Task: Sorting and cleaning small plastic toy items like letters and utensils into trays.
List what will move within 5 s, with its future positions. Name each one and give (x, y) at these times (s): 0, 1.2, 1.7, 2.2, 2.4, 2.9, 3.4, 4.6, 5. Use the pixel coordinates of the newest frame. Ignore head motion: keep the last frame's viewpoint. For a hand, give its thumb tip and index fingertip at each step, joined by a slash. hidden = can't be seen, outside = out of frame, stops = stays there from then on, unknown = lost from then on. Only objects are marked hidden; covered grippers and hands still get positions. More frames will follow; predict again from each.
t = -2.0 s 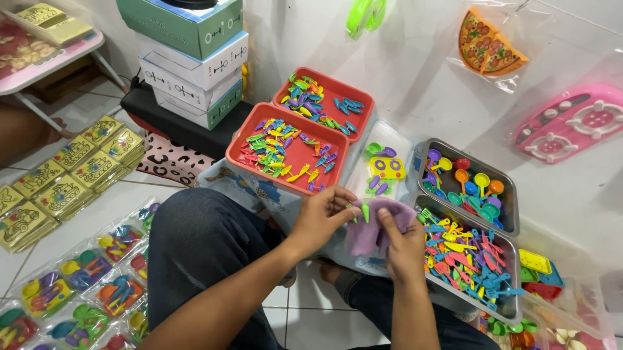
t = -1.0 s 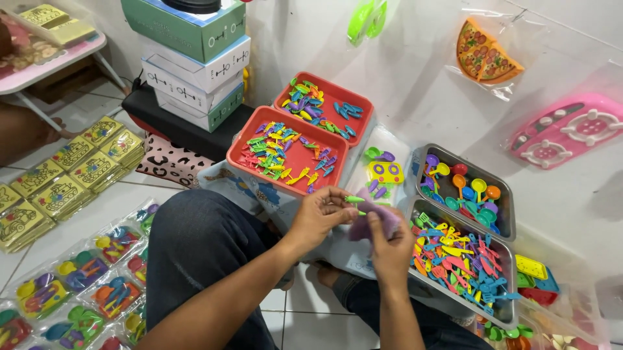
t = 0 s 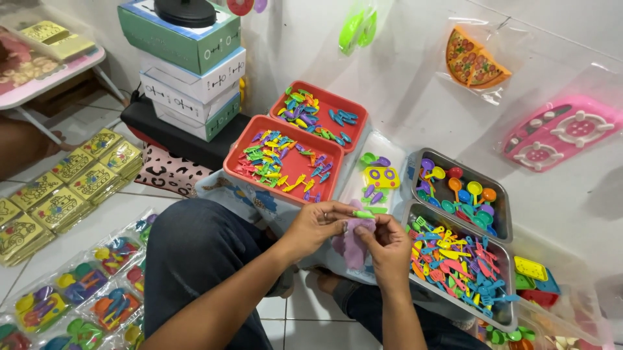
purple cloth: (356, 241) (458, 233) (511, 238) (432, 152) (408, 146) stops
bunch of green toy utensils: (377, 209) (377, 209) (377, 209) (377, 209) (377, 209) (377, 209) (367, 199) (364, 178) (364, 178)
pair of small green toy pieces: (363, 214) (378, 199) (378, 199) (378, 199) (378, 199) hidden hidden hidden hidden
pair of small purple toy pieces: (373, 194) (373, 194) (373, 194) (373, 194) (373, 194) (367, 183) (351, 178) stops
left hand: (346, 227)/(356, 211) (372, 199)/(380, 184) (374, 179)/(378, 164) (348, 198)/(350, 188) (349, 213)/(352, 207) (350, 213)/(351, 216) (353, 211)/(354, 214) (361, 188)/(364, 192) (367, 188)/(363, 192)
right hand: (359, 231)/(365, 221) (514, 239)/(476, 223) (500, 223)/(499, 221) (445, 142)/(465, 148) (413, 168)/(426, 151) (379, 196)/(376, 175) (372, 205)/(368, 193) (383, 203)/(379, 199) (376, 197)/(377, 191)

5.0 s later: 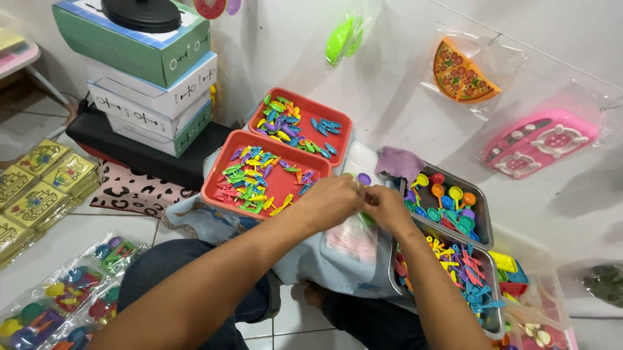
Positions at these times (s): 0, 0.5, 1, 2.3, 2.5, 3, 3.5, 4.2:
yellow toy stove: (367, 185) (367, 185) (367, 185) (367, 185) (367, 185) (363, 183) (358, 185) (382, 167)
clear plastic bag: (352, 222) (365, 187) (353, 267) (346, 273) (347, 274) (338, 281) (333, 276) (326, 269)
left hand: (355, 203)/(351, 208) (327, 162)/(330, 154) (338, 216)/(348, 214) (339, 237)/(344, 232) (339, 239)/(344, 234) (335, 256)/(339, 252) (337, 256)/(338, 255) (327, 234)/(332, 230)
right hand: (360, 207)/(360, 201) (375, 193)/(365, 182) (362, 265)/(326, 233) (355, 234)/(365, 219) (351, 241)/(357, 238) (369, 184)/(379, 166) (357, 200)/(370, 167) (387, 164)/(389, 158)

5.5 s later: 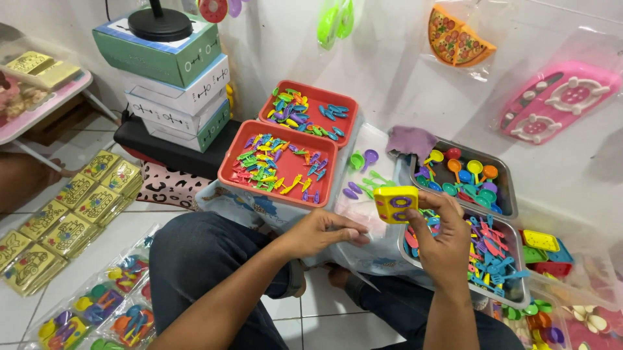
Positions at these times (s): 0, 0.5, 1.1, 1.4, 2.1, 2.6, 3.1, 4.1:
yellow toy stove: (396, 204) (386, 212) (385, 219) (383, 224) (383, 223) (381, 225) (376, 227) (360, 227)
clear plastic bag: (365, 264) (366, 267) (366, 266) (368, 264) (367, 264) (367, 264) (368, 261) (363, 249)
right hand: (406, 211)/(412, 195) (396, 214)/(397, 200) (397, 224)/(400, 198) (396, 227)/(396, 205) (395, 224)/(396, 202) (391, 223)/(391, 202) (386, 230)/(387, 215) (370, 235)/(375, 213)

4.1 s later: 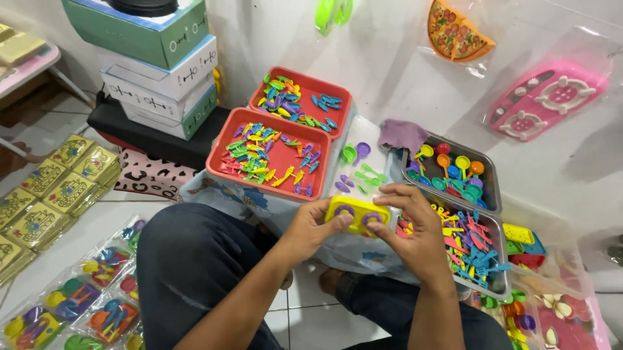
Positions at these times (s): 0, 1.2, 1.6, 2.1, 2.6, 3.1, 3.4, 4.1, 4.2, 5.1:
yellow toy stove: (357, 216) (372, 225) (358, 216) (349, 233) (345, 245) (327, 249) (323, 243) (329, 259) (328, 260) (307, 245)
clear plastic bag: (358, 238) (379, 204) (363, 206) (358, 219) (358, 223) (347, 219) (344, 212) (351, 209) (350, 210) (331, 208)
left hand: (352, 220)/(350, 219) (366, 201)/(373, 195) (352, 200)/(361, 193) (348, 200)/(358, 195) (345, 199)/(355, 193) (341, 194)/(351, 187) (339, 190)/(349, 183) (334, 193)/(342, 180) (332, 191)/(341, 183) (327, 193)/(334, 190)
right hand: (366, 224)/(372, 203) (389, 221)/(395, 212) (376, 220)/(382, 217) (367, 237)/(374, 226) (361, 252)/(363, 246) (353, 244)/(356, 233) (341, 249)/(338, 238) (343, 244)/(337, 235) (343, 246)/(336, 234) (366, 183)/(369, 170)

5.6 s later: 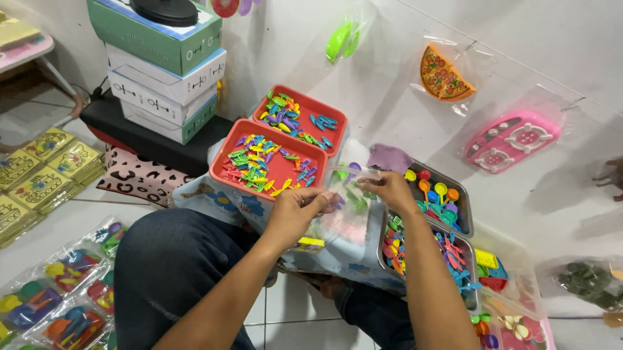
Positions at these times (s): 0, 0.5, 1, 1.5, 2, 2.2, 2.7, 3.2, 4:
yellow toy stove: (310, 244) (311, 248) (333, 246) (336, 249) (333, 250) (331, 250) (329, 253) (330, 255) (333, 261)
clear plastic bag: (333, 209) (333, 216) (355, 228) (357, 227) (359, 228) (357, 230) (357, 235) (356, 234) (363, 236)
bunch of green toy utensils: (357, 197) (401, 178) (453, 203) (451, 198) (426, 206) (419, 208) (415, 214) (400, 210) (392, 225)
left hand: (330, 197)/(336, 193) (332, 199)/(339, 195) (358, 223)/(362, 215) (358, 222)/(365, 211) (356, 217)/(361, 207) (358, 217)/(363, 209) (362, 223)/(365, 216) stops
right hand: (361, 189)/(362, 183) (419, 182)/(418, 173) (413, 215)/(422, 208) (414, 212)/(420, 206) (392, 220)/(399, 211) (386, 224)/(391, 212) (381, 216)/(384, 207) (367, 229)/(373, 209) (364, 222)/(366, 214)

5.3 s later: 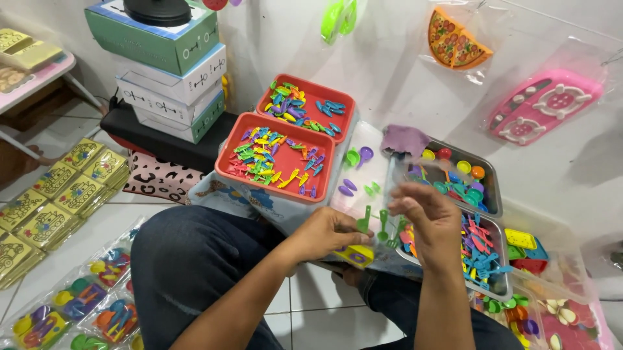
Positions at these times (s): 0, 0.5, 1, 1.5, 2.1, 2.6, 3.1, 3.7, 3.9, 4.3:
yellow toy stove: (355, 254) (354, 248) (346, 244) (347, 252) (343, 249) (341, 249) (346, 257) (354, 255) (353, 253) (361, 242)
clear plastic bag: (391, 209) (391, 202) (384, 194) (388, 196) (385, 193) (381, 188) (391, 197) (392, 191) (394, 188) (402, 183)
bunch of green toy utensils: (381, 227) (375, 218) (362, 209) (363, 224) (359, 213) (355, 216) (357, 226) (365, 222) (363, 219) (376, 209)
left hand: (364, 245)/(365, 237) (367, 231)/(368, 226) (361, 224)/(363, 218) (361, 237)/(362, 229) (361, 235)/(359, 222) (360, 235)/(356, 226) (361, 248)/(362, 237) (358, 255)/(367, 228) (358, 253)/(368, 232) (357, 253)/(367, 234)
right hand: (399, 202)/(400, 185) (379, 212)/(386, 199) (384, 218)/(388, 204) (371, 219)/(369, 205) (379, 217)/(380, 202) (382, 217)/(384, 193) (368, 215)/(369, 204) (394, 201)/(393, 185) (378, 218)/(377, 195) (383, 211)/(388, 203)

